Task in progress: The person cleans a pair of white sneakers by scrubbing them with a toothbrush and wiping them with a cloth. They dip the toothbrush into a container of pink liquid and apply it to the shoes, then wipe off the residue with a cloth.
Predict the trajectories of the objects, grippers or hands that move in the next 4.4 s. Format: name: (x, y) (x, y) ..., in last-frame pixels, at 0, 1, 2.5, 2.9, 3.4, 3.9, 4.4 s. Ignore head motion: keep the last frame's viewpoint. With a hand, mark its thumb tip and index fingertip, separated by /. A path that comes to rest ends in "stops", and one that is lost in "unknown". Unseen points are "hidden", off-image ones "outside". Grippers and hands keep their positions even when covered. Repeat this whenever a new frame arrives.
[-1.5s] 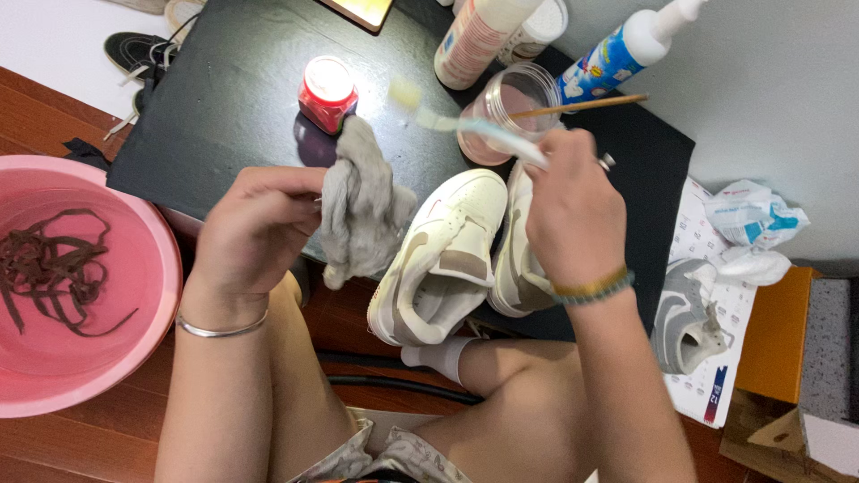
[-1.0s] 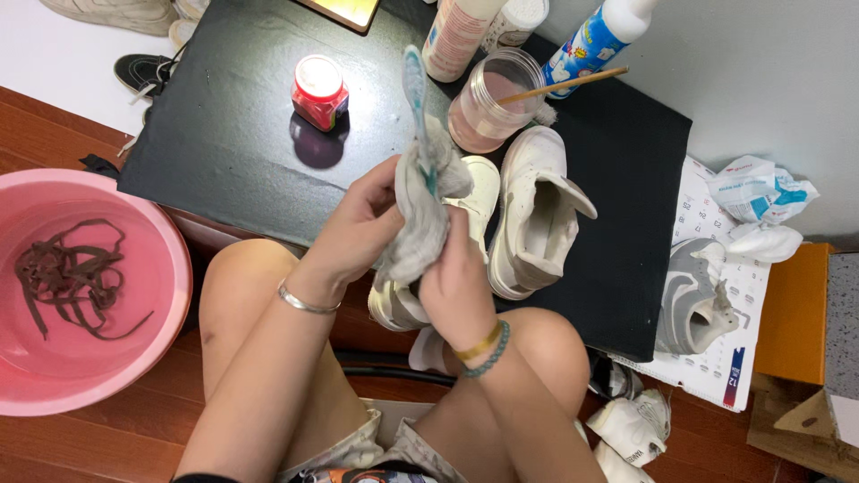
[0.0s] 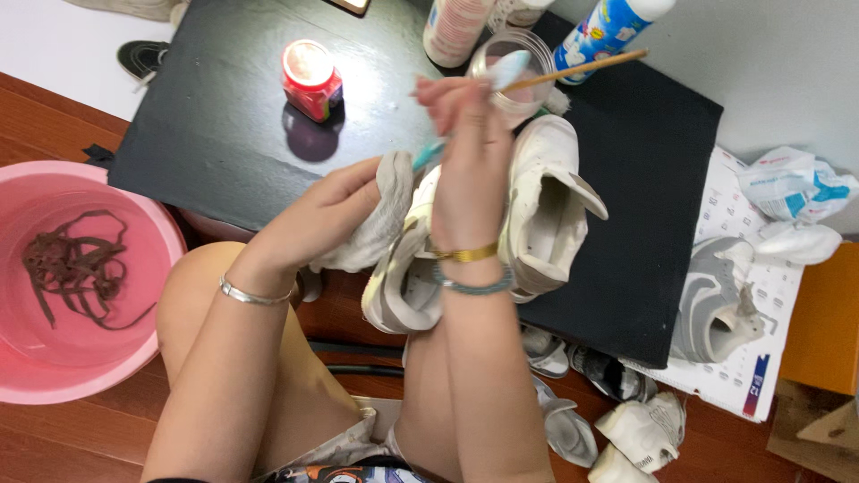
white and blue toothbrush: (436, 150) (333, 104) (649, 236) (616, 249) (578, 258) stops
white cloth: (380, 217) (369, 147) (350, 185) (342, 214) stops
clear plastic jar of pink liquid: (513, 78) (513, 78) (513, 78) (513, 78) (506, 73) (497, 70) (495, 61)
wooden stick: (574, 71) (574, 71) (574, 71) (574, 71) (574, 71) (573, 47) (603, 28)
white sneaker with brown swoosh: (409, 262) (409, 262) (409, 262) (409, 262) (409, 262) (430, 235) (453, 241)
left hand: (394, 178)/(422, 166) (335, 119)/(352, 86) (347, 203)/(344, 195) (430, 171)/(414, 119) (506, 128)/(475, 24) (497, 120)/(471, 17) (495, 133)/outside
right hand: (486, 87)/(437, 132) (360, 184)/(390, 124) (651, 301)/(648, 275) (623, 260)/(639, 244) (625, 176)/(646, 146) (439, 293)/(437, 223) (515, 260)/(483, 221)

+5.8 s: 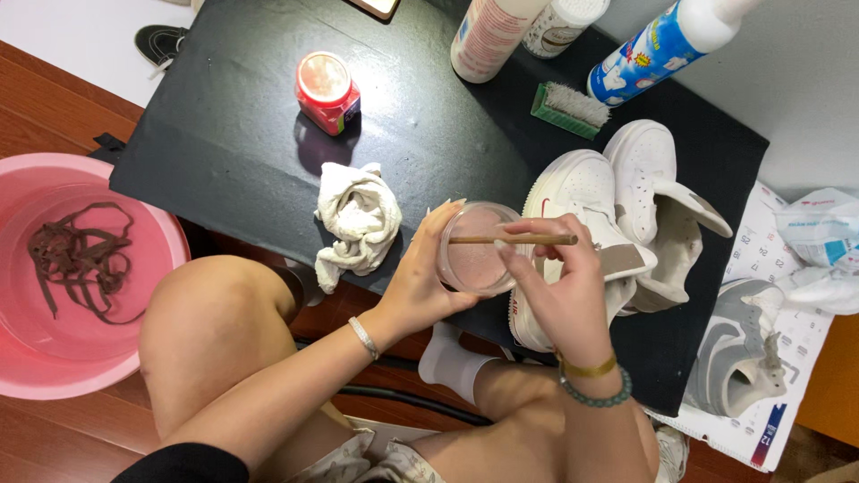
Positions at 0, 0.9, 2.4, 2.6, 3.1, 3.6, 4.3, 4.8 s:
clear plastic jar of pink liquid: (478, 250) (487, 230) (489, 237) (489, 236) (488, 236) (488, 235) (489, 237) (494, 230)
wooden stick: (513, 239) (582, 295) (562, 297) (557, 293) (561, 288) (563, 286) (574, 233) (565, 209)
left hand: (477, 296)/(458, 208) (482, 293)/(446, 185) (471, 285)/(459, 197) (470, 284)/(460, 196) (467, 285)/(459, 196) (468, 283)/(458, 192) (478, 286)/(463, 186) (484, 290)/(468, 181)
right hand: (500, 252)/(513, 235) (565, 273)/(555, 278) (536, 275)/(531, 276) (533, 271)/(529, 274) (537, 263)/(531, 271) (539, 253)/(533, 266) (550, 213)/(536, 231) (538, 202)/(526, 227)

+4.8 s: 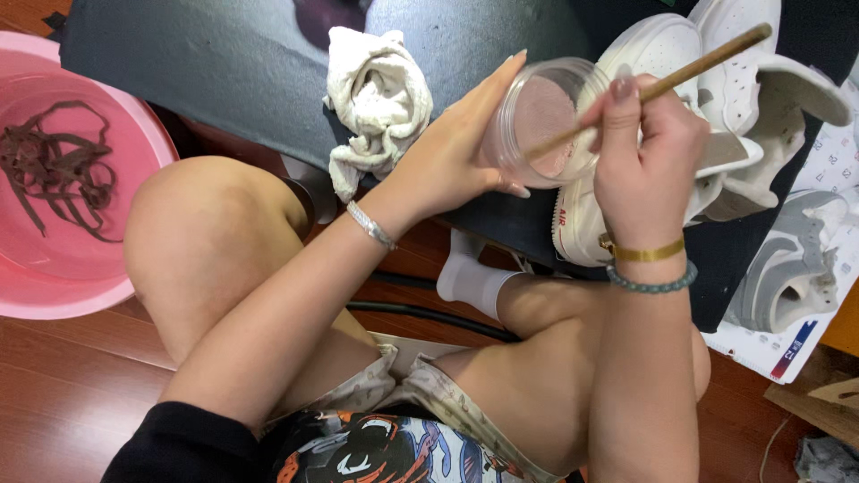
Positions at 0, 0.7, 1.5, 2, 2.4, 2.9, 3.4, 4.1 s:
clear plastic jar of pink liquid: (546, 123) (544, 115) stops
wooden stick: (647, 93) (636, 87) (682, 94) (681, 93) (662, 93) (662, 97) (634, 97) (616, 111)
left hand: (523, 201)/(520, 52) (518, 182)/(517, 47) stops
right hand: (621, 76)/(592, 117) (614, 81)/(589, 104) (673, 83)/(632, 107) (684, 87)/(640, 104) (648, 87)/(609, 110) (672, 83)/(635, 94) (660, 75)/(622, 99) (630, 81)/(605, 113)

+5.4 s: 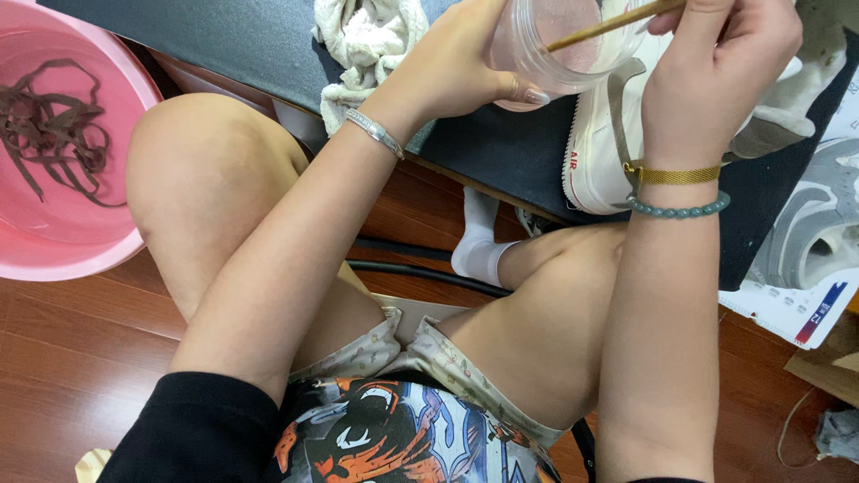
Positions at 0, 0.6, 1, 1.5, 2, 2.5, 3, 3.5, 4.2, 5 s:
wooden stick: (644, 13) (618, 23) (603, 29) (613, 28) (636, 14) (734, 19) (698, 35) (663, 30) (692, 9) (660, 18)
left hand: (533, 97)/outside (536, 98)/outside (534, 97)/outside (532, 101)/outside (531, 102)/outside (522, 111)/outside (529, 123)/outside stops
right hand: outside/(673, 18) outside/(638, 16) outside/(644, 12) outside outside/(622, 17) outside/(718, 20) (674, 3)/(638, 31) (652, 14)/(620, 28) (669, 0)/(637, 23) outside/(617, 17)

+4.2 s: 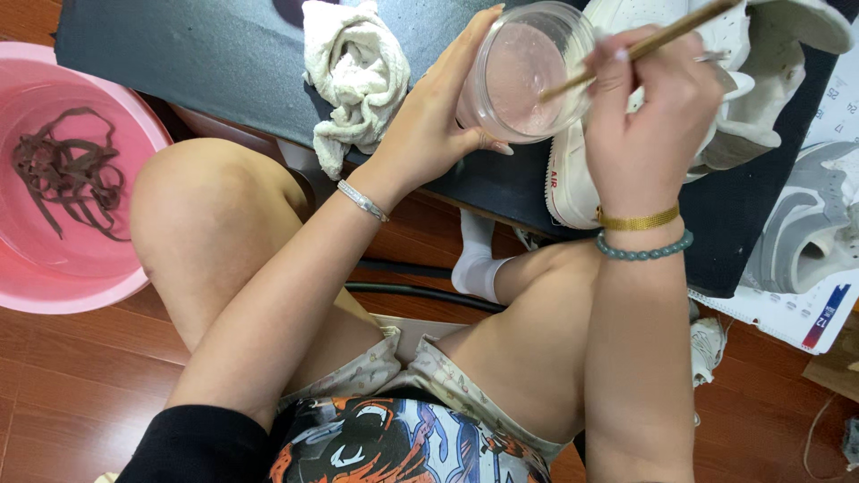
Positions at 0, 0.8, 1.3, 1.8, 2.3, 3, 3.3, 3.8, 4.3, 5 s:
white and blue toothbrush: hidden hidden hidden hidden hidden hidden hidden hidden (704, 123) (755, 33)
clear plastic jar of pink liquid: (528, 74) (525, 72) (522, 66) (529, 58) outside outside outside stops
wooden stick: (642, 48) (615, 55) (633, 58) (634, 62) outside outside outside stops
white sneaker with brown swoosh: (611, 107) (611, 107) (611, 107) (611, 107) (594, 117) (508, 150) (500, 138) (512, 133) (507, 133) (482, 158)
white sneaker with brown swoosh: (758, 64) (758, 64) (758, 64) (758, 64) (758, 64) (758, 64) (758, 64) (725, 81) (622, 119) (622, 119)
left hand: (507, 151)/(487, 18) (506, 152)/(489, 9) (507, 151)/(483, 11) (510, 141)/outside (501, 60)/outside (529, 9)/outside (524, 28)/outside (483, 197)/(510, 80) (481, 179)/(501, 110) (496, 43)/outside
right hand: (613, 46)/(590, 64) (594, 33)/(573, 57) (606, 53)/(588, 72) (629, 50)/(593, 65) (562, 138)/(610, 61) (466, 170)/(476, 129) (561, 137)/(570, 88) (684, 138)/(742, 85) (716, 137)/(692, 127) (757, 70)/(759, 68)

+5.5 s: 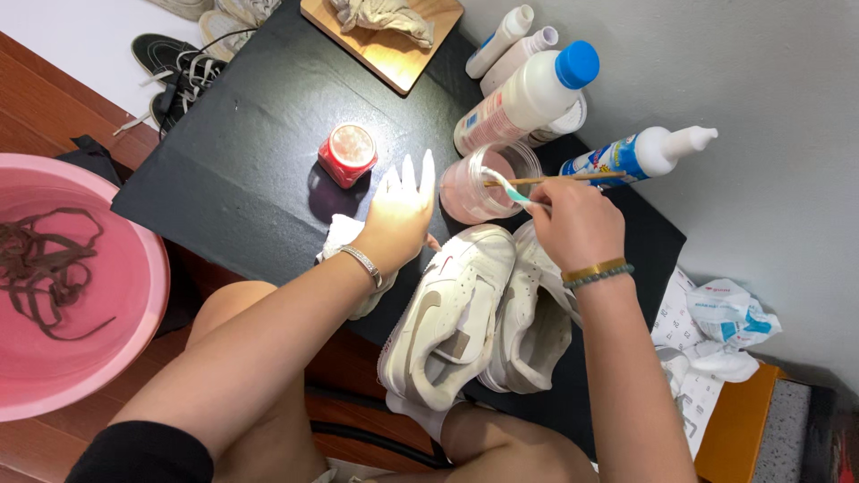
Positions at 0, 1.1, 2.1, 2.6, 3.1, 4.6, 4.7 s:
white and blue toothbrush: (519, 197) (541, 228) (565, 239) (551, 318) (500, 349) (463, 355) (483, 344)
white sneaker with brown swoosh: (447, 315) (451, 294) (458, 292) (441, 292) (436, 302) (454, 292) (455, 298)
left hand: (432, 249)/(426, 153) (460, 362)/(511, 315) (468, 329)/(453, 289) (439, 294)/(430, 272) (425, 276)/(419, 266) (422, 278)/(411, 267) (419, 286)/(408, 275)
right hand: (531, 209)/(539, 205) (559, 242)/(560, 236) (589, 262)/(563, 247) (570, 352)/(539, 331) (517, 386)/(494, 364) (466, 392)/(476, 353) (489, 382)/(498, 342)

